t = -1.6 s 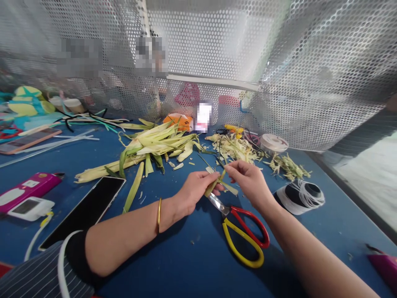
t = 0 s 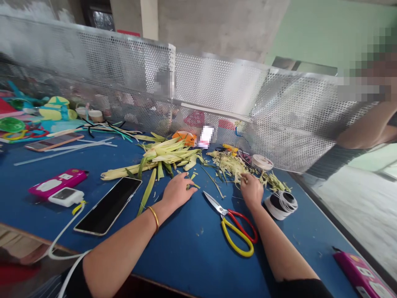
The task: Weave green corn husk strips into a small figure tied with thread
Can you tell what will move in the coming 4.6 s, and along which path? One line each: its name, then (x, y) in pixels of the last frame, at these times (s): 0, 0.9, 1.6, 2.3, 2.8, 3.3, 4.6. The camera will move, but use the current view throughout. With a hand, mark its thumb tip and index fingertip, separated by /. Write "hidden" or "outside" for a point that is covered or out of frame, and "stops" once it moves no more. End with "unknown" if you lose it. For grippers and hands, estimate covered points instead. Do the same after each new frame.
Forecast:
long green husk strip: (148, 190) (148, 190) (148, 190) (148, 190) (145, 203) (194, 165) (233, 180)
thin white thread: (238, 198) (236, 197) (229, 198) (221, 187) (229, 203) (231, 198) (245, 197)
left hand: (195, 188)/(194, 185) (224, 199)/(222, 200) (224, 209)/(219, 211) (212, 181)/(211, 179) (213, 194)/(216, 183) (211, 190)/(217, 186) (216, 188)/(216, 192)
right hand: (243, 178)/(240, 175) (246, 184)/(248, 181) (239, 193)/(242, 191) (231, 188)/(230, 183) (147, 191)/(147, 195) (194, 169)/(194, 173) (266, 157)/(265, 155)

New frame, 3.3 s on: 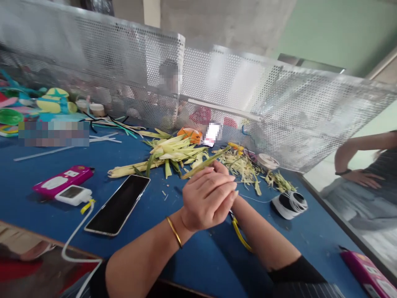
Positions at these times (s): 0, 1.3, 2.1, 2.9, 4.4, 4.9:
red and yellow scissors: (239, 232) (239, 232) (239, 232) (239, 232) (261, 191) (256, 195)
long green husk strip: (205, 163) (250, 182) stops
pale tapered husk strip: hidden (269, 147) (232, 190) (239, 198) hidden (232, 165)
left hand: (234, 192)/(241, 187) (229, 188)/(229, 192) (224, 187)/(222, 193) (232, 198)/(229, 203) unknown
right hand: (205, 167)/(204, 172) (276, 156)/(273, 154) (240, 192)/(239, 194) (243, 193)/(246, 200) (251, 191)/(246, 184) (245, 189)/(241, 185)

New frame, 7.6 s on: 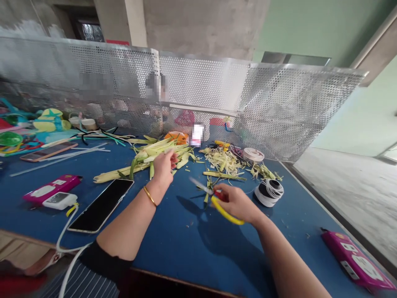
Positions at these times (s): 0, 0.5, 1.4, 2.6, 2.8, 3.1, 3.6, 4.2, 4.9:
red and yellow scissors: (220, 204) (203, 220) stops
cross-shaped corn husk figure: (208, 190) (208, 190) (208, 190) (209, 173) (208, 179) (206, 189) stops
pale tapered husk strip: (179, 152) (189, 159) (197, 166) (194, 165) (195, 165) (196, 166) (209, 178) (213, 178) (211, 183)
left hand: (174, 151)/(174, 154) (186, 159)/(185, 163) (195, 166)/(193, 169) (193, 165)/(191, 168) (192, 165)/(191, 168) (196, 167)/(194, 171) (208, 176)/(209, 178) (206, 178)/(206, 181) (212, 184)/(210, 188)
right hand: (213, 202)/(213, 195) (220, 186)/(215, 179) (227, 155)/(230, 159) (210, 170)/(211, 170) (220, 165)/(223, 167) (210, 179)/(213, 178) (210, 177)/(214, 181) (218, 175)/(221, 171) (211, 175)/(215, 184)

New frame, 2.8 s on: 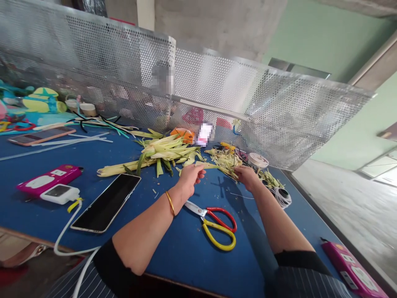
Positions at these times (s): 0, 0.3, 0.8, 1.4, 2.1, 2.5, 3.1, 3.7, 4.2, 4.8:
cross-shaped corn husk figure: (224, 183) (223, 194) stops
pale tapered husk strip: (207, 166) (210, 167) (223, 181) (226, 181) (225, 186) (220, 178) (220, 178) (220, 179) (228, 188) (217, 176)
left hand: (205, 166)/(204, 168) (209, 168)/(207, 173) (222, 179)/(222, 181) (219, 180)/(219, 183) (226, 187)/(223, 191) (224, 182)/(218, 186) (212, 176)/(210, 180) (223, 185)/(219, 190) (231, 193)/(225, 197) (222, 181)/(216, 187)
right hand: (230, 167)/(233, 170) (222, 182)/(224, 180) (224, 180)/(227, 184) (233, 179)/(235, 174) (226, 178)/(228, 187) (220, 185)/(222, 191) (231, 184)/(233, 191) (240, 170)/(235, 174) (230, 177)/(230, 185) (219, 191)/(214, 190)

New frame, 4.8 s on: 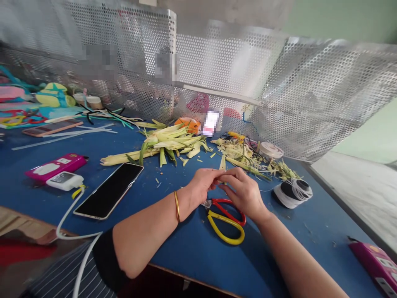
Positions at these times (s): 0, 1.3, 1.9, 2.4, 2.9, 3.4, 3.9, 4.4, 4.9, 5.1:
pale tapered husk strip: (223, 165) (229, 162) (233, 166) (227, 162) (230, 163) (229, 164) (228, 164) (230, 164) (233, 167) (235, 164)
left hand: (228, 171)/(221, 177) (228, 170)/(230, 170) (229, 173)/(232, 174) (229, 169)/(231, 172) (229, 170)/(230, 171) (233, 171)/(230, 176) (229, 172)/(227, 171) (229, 174)/(229, 171) (231, 172)/(232, 171) (234, 173)/(233, 171)
right hand: (225, 181)/(219, 181) (231, 173)/(229, 175) (231, 173)/(238, 170) (232, 173)/(233, 175) (229, 173)/(230, 176) (230, 174)/(231, 178) (233, 174)/(229, 176) (234, 173)/(232, 178) (234, 172)/(234, 175) (233, 172)/(237, 169)

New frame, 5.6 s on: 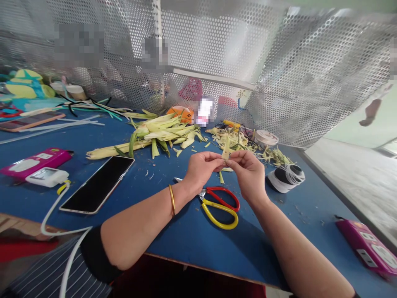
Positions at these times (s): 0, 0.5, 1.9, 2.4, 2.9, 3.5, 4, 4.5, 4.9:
right hand: (227, 160)/(231, 158) (225, 162)/(224, 164) (226, 162)/(225, 162) (226, 161)/(226, 162) (227, 161)/(228, 161) (228, 161)/(226, 164) (227, 161)/(227, 164) (227, 160)/(232, 158) (226, 162)/(227, 160)

